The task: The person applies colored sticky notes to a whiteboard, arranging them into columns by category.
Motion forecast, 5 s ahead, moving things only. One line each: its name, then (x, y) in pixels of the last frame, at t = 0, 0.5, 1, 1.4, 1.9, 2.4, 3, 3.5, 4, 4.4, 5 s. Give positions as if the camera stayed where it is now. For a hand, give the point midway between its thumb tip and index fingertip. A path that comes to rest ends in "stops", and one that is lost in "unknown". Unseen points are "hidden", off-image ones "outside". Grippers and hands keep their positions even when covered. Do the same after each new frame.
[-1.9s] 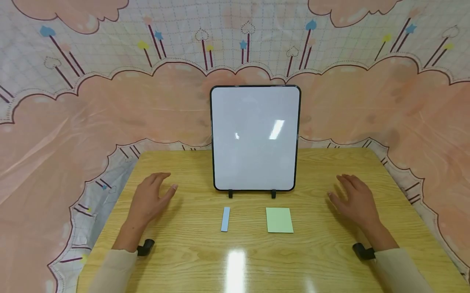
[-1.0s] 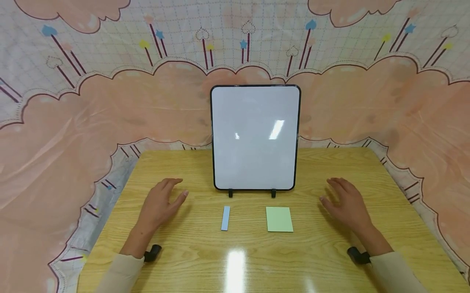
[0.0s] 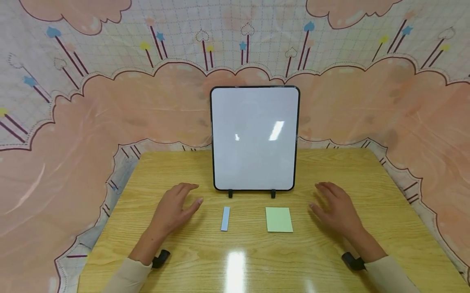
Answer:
left hand: (195, 193) (204, 196) (215, 201) (223, 205) (234, 211) (246, 211) (256, 217) (264, 222) (264, 222) (267, 222) (269, 222)
right hand: (309, 195) (304, 197) (300, 200) (298, 203) (291, 208) (286, 211) (280, 218) (278, 223) stops

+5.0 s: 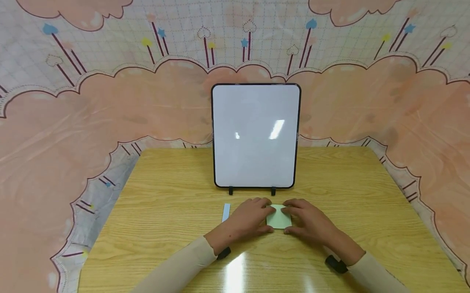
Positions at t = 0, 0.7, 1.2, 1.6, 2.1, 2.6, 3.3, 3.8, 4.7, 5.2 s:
light green square sticky note: (279, 216) (279, 214) (279, 213) (281, 212) (283, 211) (279, 210) (278, 210) (278, 210) stops
left hand: (270, 220) (268, 218) (267, 216) (271, 216) (278, 224) (279, 235) stops
right hand: (277, 220) (277, 219) (281, 219) (282, 219) (281, 217) (281, 215) (281, 215) (281, 215) (280, 209) (280, 207)

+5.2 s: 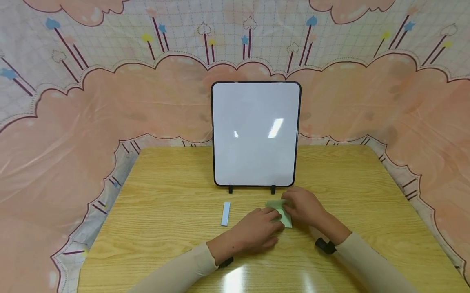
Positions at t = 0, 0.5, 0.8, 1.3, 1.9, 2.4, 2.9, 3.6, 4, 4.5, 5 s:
light green square sticky note: (278, 203) (277, 202) (276, 201) (276, 198) (279, 180) (279, 168) (278, 156) (276, 142) (277, 136) (278, 130) (278, 125)
right hand: (279, 205) (278, 204) (279, 202) (277, 198) (279, 182) (281, 171) (280, 158) (278, 141) (279, 135) (281, 129) (280, 124)

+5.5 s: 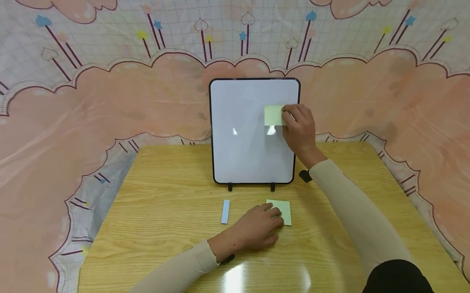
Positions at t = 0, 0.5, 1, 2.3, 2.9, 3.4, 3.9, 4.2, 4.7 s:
left hand: (274, 229) (274, 228) (273, 229) (274, 228) (274, 229) (274, 228) (274, 228) (273, 228) (272, 209)

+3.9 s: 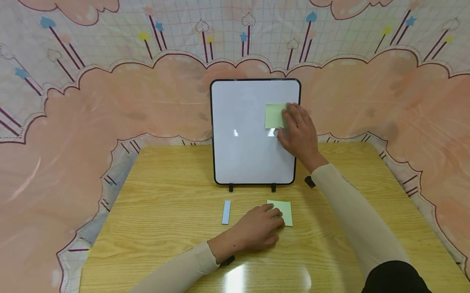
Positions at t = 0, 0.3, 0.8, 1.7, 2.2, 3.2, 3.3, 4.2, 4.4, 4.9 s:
left hand: (275, 229) (274, 229) (273, 210) (267, 169) (268, 152) (273, 125) (275, 123) (276, 119) (273, 118) (266, 120)

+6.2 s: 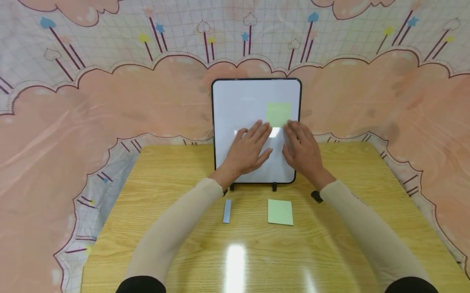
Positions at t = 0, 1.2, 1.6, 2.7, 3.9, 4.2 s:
left hand: (266, 138) (267, 172) (267, 183) (270, 203) (270, 212) (272, 214)
right hand: (280, 134) (277, 164) (277, 175) (274, 198) (272, 211) (271, 212)

